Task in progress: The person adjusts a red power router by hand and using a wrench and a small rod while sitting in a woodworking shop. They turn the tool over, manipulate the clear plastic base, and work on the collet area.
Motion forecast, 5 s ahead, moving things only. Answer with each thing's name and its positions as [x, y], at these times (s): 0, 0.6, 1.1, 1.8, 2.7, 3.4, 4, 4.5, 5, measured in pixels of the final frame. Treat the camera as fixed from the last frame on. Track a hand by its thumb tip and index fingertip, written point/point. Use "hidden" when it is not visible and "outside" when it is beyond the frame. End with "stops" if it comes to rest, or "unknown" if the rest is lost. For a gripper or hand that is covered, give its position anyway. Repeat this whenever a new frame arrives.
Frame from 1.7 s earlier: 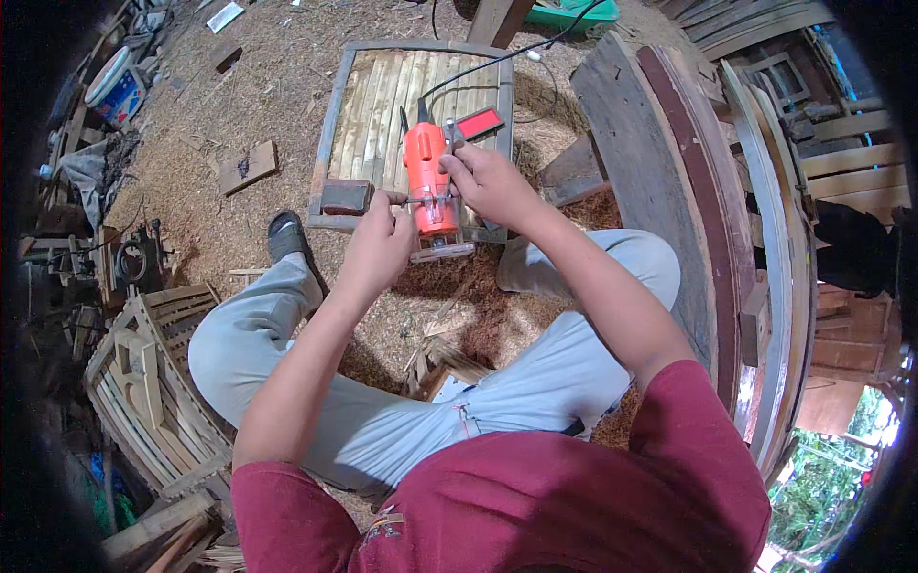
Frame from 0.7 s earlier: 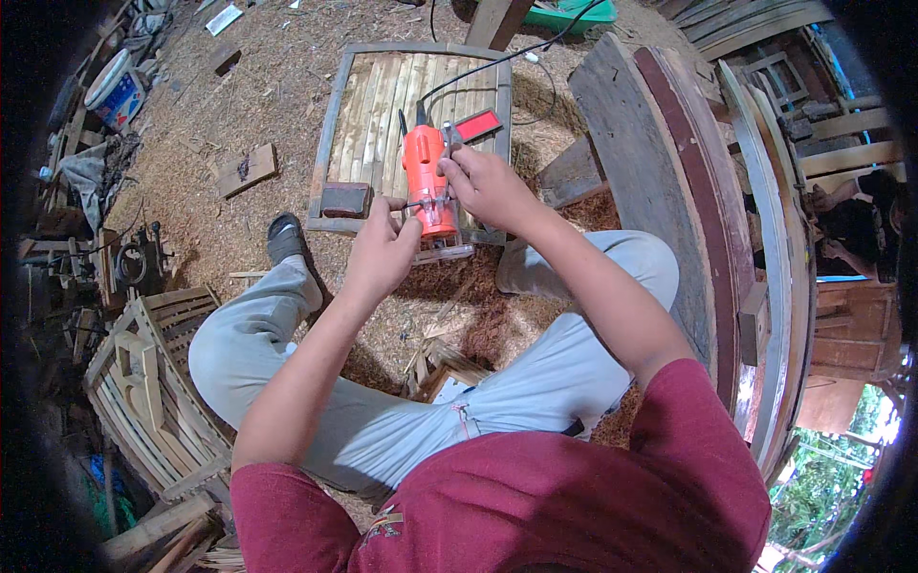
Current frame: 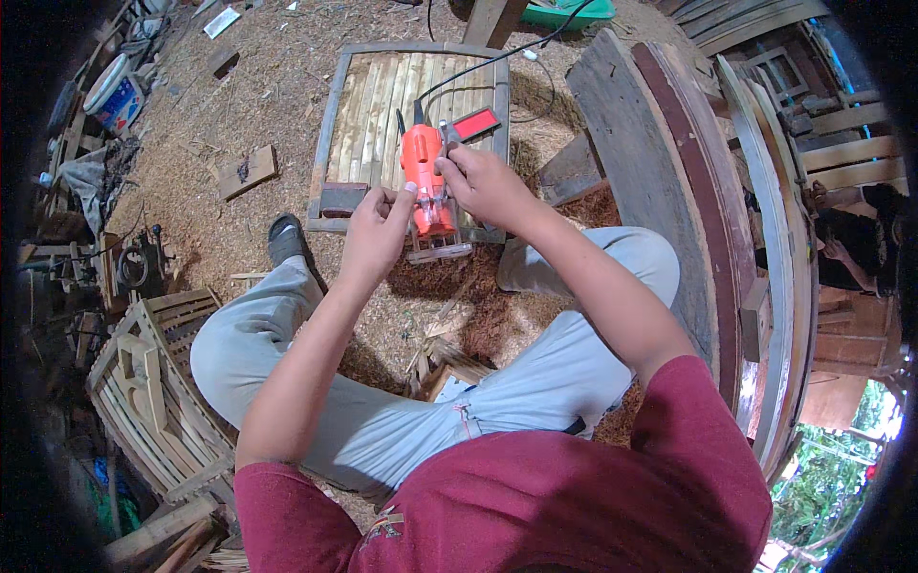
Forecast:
silver locking wrench: [445, 140] [445, 139] [446, 138] [454, 166] [449, 163] stops
left hand: [410, 189]/[405, 210] [403, 213]/[410, 201] [401, 207]/[402, 199] [401, 212]/[404, 201] [403, 211]/[403, 197] [398, 187]/[384, 162] [404, 204]/[403, 192] [405, 202]/[394, 204] [409, 204]/[402, 199]
right hand: [440, 165]/[448, 168] [440, 164]/[447, 169] [442, 163]/[447, 168] [450, 187]/[451, 177] [444, 182]/[444, 177] stops

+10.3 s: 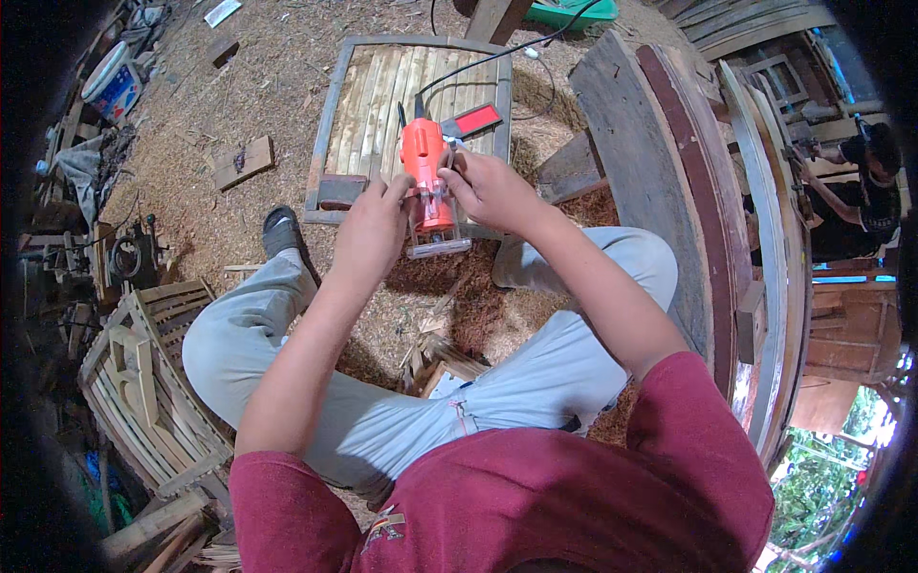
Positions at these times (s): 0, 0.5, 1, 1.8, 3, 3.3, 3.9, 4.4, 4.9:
silver locking wrench: [450, 156] [451, 156] [450, 156] [449, 156] [451, 153] [456, 144] [453, 140] [474, 156] [483, 171]
left hand: [401, 204]/[405, 182] [392, 185]/[405, 194] [408, 228]/[407, 196] [395, 201]/[389, 197] [416, 195]/[398, 186] [419, 202]/[409, 188] [420, 206]/[421, 190] [414, 205]/[415, 191] [410, 202]/[406, 191]
right hand: [443, 174]/[445, 171] [444, 174]/[444, 170] [443, 174]/[445, 169] [442, 173]/[443, 168] [446, 172]/[445, 166] [449, 163]/[449, 161] [447, 158]/[454, 164] [463, 171]/[462, 174] [468, 181]/[468, 177]

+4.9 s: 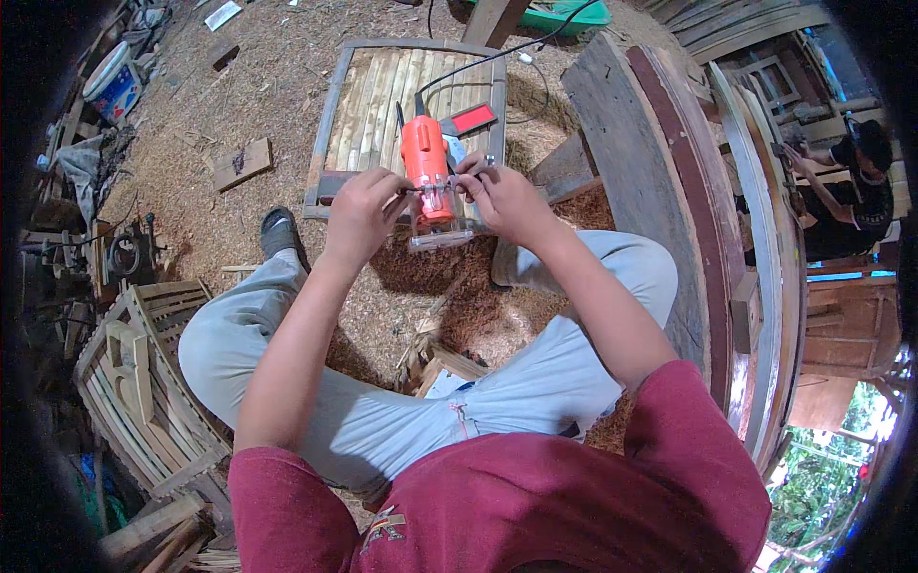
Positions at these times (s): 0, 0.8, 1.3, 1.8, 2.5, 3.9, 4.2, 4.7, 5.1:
silver locking wrench: [480, 168] [470, 205] [465, 200] [469, 187] [451, 143] [445, 143] stops
left hand: [409, 198]/[406, 187] [413, 195]/[409, 187] [411, 197]/[415, 182] [413, 196]/[420, 184] [408, 209]/[421, 198] [418, 212]/[413, 219] [417, 229]/[408, 220] [419, 230]/[408, 211] [402, 225]/[398, 215]
right hand: [466, 177]/[466, 174] [462, 211]/[456, 185] [455, 201]/[451, 183] [462, 198]/[453, 179] [444, 150]/[449, 162] [438, 151]/[443, 162] [436, 152]/[443, 162] [432, 151]/[436, 159] [432, 160]/[440, 161]

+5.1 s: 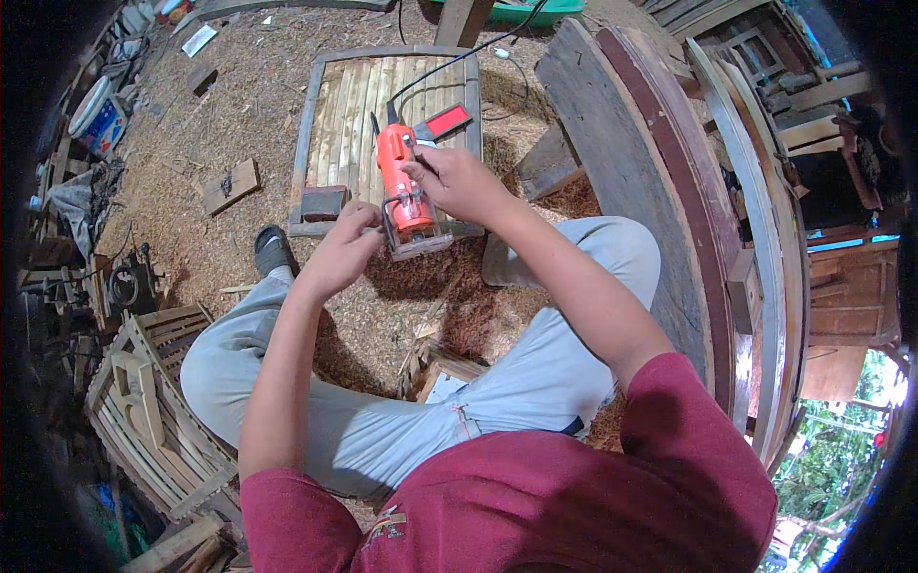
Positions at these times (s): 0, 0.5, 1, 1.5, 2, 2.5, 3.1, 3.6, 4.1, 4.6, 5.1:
silver locking wrench: [416, 153] [435, 153] [447, 189] [449, 217] [439, 230] [436, 225] [446, 215] [445, 168] [432, 153] [460, 134] [431, 161]
left hand: [385, 234]/[381, 224] [386, 203]/[398, 216] [387, 218]/[384, 219] [391, 213]/[385, 218] [397, 213]/[391, 215] [396, 215]/[389, 214] [400, 213]/[389, 208] [406, 215]/[392, 207] [402, 217]/[391, 204] [385, 213]/[389, 218] [357, 189]/[363, 207]
right hand: [406, 167]/[416, 167] [427, 169]/[428, 168] [429, 199]/[430, 190] [436, 213]/[428, 199] [438, 223]/[425, 206] [436, 218]/[415, 200] [433, 212]/[421, 196] [428, 179]/[429, 184] [419, 167]/[427, 176] [447, 149]/[451, 171] [439, 158]/[449, 167]

